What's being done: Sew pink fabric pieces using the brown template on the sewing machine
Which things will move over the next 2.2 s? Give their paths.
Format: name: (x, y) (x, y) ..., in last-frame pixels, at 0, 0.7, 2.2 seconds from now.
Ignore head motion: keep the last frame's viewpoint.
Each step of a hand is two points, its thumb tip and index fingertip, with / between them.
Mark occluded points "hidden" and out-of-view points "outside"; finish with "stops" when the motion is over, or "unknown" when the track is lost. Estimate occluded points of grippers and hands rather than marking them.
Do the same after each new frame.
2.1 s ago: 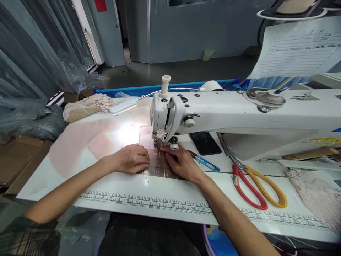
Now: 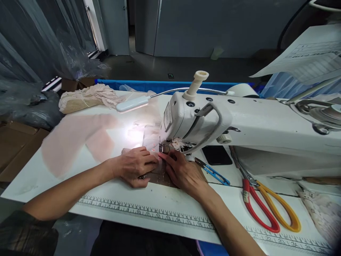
sheer pink fabric piece: (153, 148) (153, 142) (149, 132)
left hand: (149, 178)/(154, 169) (151, 169)/(158, 160) (154, 162)/(153, 151)

